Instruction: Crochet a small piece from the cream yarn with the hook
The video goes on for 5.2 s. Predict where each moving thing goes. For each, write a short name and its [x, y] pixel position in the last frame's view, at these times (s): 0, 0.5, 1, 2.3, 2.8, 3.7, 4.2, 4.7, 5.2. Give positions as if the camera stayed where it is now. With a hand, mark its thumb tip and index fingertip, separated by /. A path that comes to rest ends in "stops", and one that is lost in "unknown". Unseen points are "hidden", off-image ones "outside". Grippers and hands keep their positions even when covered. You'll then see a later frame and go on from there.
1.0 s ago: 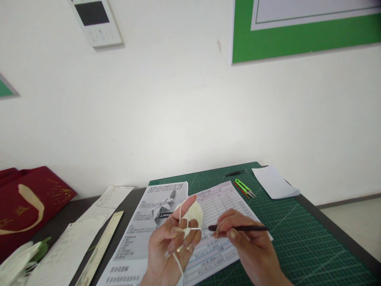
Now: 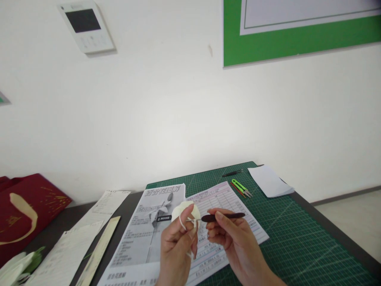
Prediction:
dark-handled crochet hook: [215, 217] [210, 246] [219, 233] [217, 217] [212, 216] [211, 218] [211, 217] [210, 219] [215, 222]
cream yarn strand with crochet stitches: [195, 224] [190, 224] [185, 226] [188, 230] [196, 223] [191, 229] [192, 226] [202, 230] [202, 230]
left hand: [196, 228]/[190, 209] [186, 226]/[185, 195] [179, 229]/[187, 201] [184, 235]/[190, 207] [193, 230]/[198, 207] [189, 229]/[195, 213] [193, 232]/[198, 209] [202, 232]/[205, 208] [209, 236]/[211, 210]
right hand: [217, 213]/[211, 212] [210, 256]/[197, 238] [213, 236]/[210, 229] [220, 211]/[215, 214] [216, 210]/[210, 211] [214, 213]/[208, 215] [214, 211]/[209, 213] [212, 214]/[206, 218] [203, 233]/[204, 222]

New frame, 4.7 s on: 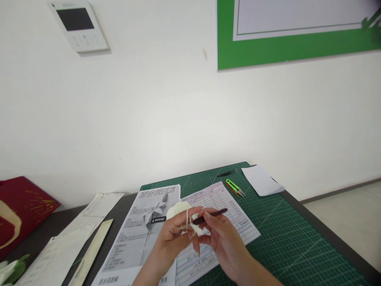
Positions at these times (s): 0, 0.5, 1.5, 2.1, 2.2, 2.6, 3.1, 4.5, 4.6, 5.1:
dark-handled crochet hook: [204, 219] [209, 222] [211, 230] [211, 229] [211, 229] [211, 230] [211, 228] [205, 216] [209, 216] [212, 240]
cream yarn strand with crochet stitches: [196, 230] [196, 230] [195, 240] [194, 239] [194, 238] [195, 236] [195, 236] [182, 223] [182, 221] [188, 220]
left hand: [196, 232]/[199, 208] [203, 236]/[206, 210] [193, 236]/[199, 213] [187, 232]/[192, 207] [188, 230]/[193, 207] [190, 233]/[194, 204] [189, 230]/[193, 201] [176, 219]/[167, 191] [177, 218]/[166, 190] [181, 219]/[168, 194]
right hand: [206, 214]/[200, 218] [197, 233]/[198, 222] [199, 244]/[202, 236] [199, 242]/[203, 235] [197, 241]/[200, 236] [191, 245]/[197, 221] [190, 249]/[196, 223] [209, 215]/[204, 212] [209, 217]/[206, 212] [208, 243]/[199, 232]

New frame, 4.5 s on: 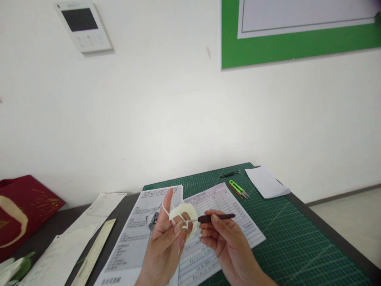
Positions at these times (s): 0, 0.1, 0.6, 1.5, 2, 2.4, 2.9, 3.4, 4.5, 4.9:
dark-handled crochet hook: [208, 218] [212, 218] [215, 244] [203, 231] [211, 230] [216, 233] [227, 251] [206, 259] [212, 253] [223, 236]
cream yarn strand with crochet stitches: [185, 226] [185, 223] [191, 222] [179, 243] [178, 253] [178, 253] [179, 242] [181, 233] [183, 234] [182, 236]
left hand: [178, 221]/[170, 191] [180, 220]/[168, 191] [184, 221]/[170, 195] [167, 238]/[171, 200] [172, 244]/[176, 202] [170, 241]/[175, 202] [170, 236]/[171, 198] [173, 231]/[173, 194] stops
right hand: [212, 217]/[207, 214] [212, 219]/[210, 214] [211, 246]/[202, 236] [209, 231]/[202, 227] [217, 229]/[213, 229] [221, 234]/[215, 232] [223, 256]/[216, 248] [209, 270]/[203, 266] [213, 266]/[204, 254] [227, 244]/[217, 236]

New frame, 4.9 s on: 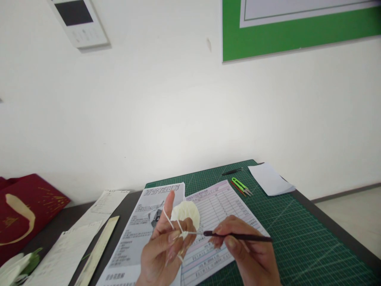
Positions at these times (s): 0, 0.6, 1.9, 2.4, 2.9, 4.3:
dark-handled crochet hook: [226, 235] [220, 223] [217, 237] [221, 227] [223, 228] [209, 247]
cream yarn strand with crochet stitches: [184, 234] [184, 236] [185, 227] [181, 231] [181, 236] [190, 224]
left hand: [174, 229]/[175, 193] [176, 227]/[177, 194] [179, 227]/[191, 197] [176, 229]/[189, 197] [175, 233]/[190, 199] [187, 225]/[191, 198]
right hand: [230, 243]/[220, 235] [226, 218]/[219, 219] [216, 245]/[210, 235] [222, 230]/[218, 221] [225, 232]/[221, 227] [212, 260]/[200, 247]

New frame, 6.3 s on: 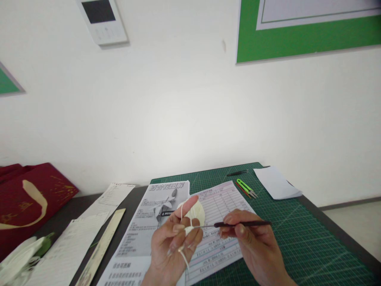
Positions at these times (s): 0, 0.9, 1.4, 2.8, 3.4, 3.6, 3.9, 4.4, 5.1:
dark-handled crochet hook: [235, 224] [220, 213] [220, 215] [225, 220] [229, 228] [229, 228] [228, 229] [227, 241] [221, 226]
cream yarn strand with crochet stitches: [188, 230] [200, 220] [196, 226] [210, 225] [213, 235] [212, 235] [211, 237] [206, 238] [210, 238]
left hand: [182, 226]/[197, 200] [196, 222]/[201, 200] [195, 221]/[199, 203] [207, 225]/[207, 200] [200, 238]/[212, 207] [205, 238]/[212, 208] [198, 232]/[201, 197] [200, 231]/[206, 196] [204, 234]/[205, 195]
right hand: [237, 227]/[232, 221] [225, 209]/[218, 210] [225, 209]/[218, 211] [216, 225]/[214, 219] [220, 235]/[219, 232] [221, 237]/[219, 232] [220, 239]/[219, 236] [208, 249]/[206, 202] [203, 254]/[200, 216]

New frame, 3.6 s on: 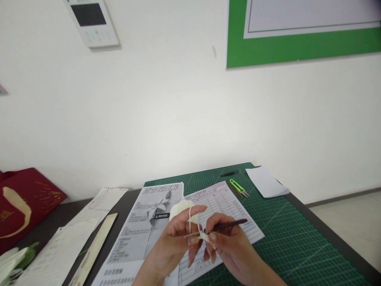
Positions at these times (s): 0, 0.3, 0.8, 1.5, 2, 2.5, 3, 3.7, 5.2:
dark-handled crochet hook: [219, 228] [218, 229] [217, 241] [212, 226] [208, 228] [211, 218] [223, 232] [207, 227] [232, 243]
cream yarn strand with crochet stitches: [203, 236] [202, 237] [198, 239] [201, 238] [195, 239] [191, 225] [196, 219] [184, 232] [186, 235]
left hand: [196, 239]/[203, 209] [190, 233]/[193, 199] [192, 232]/[198, 198] [196, 235]/[197, 197] [189, 234]/[188, 193] [185, 223]/[174, 190] [189, 219]/[173, 192] [180, 228]/[178, 188] [179, 229]/[179, 190]
right hand: [211, 237]/[209, 233] [210, 239]/[209, 236] [199, 250]/[199, 203] [194, 255]/[192, 218] [216, 212]/[211, 222] [214, 218]/[216, 215] [213, 233]/[212, 224] [210, 231]/[207, 221] [229, 246]/[225, 239]

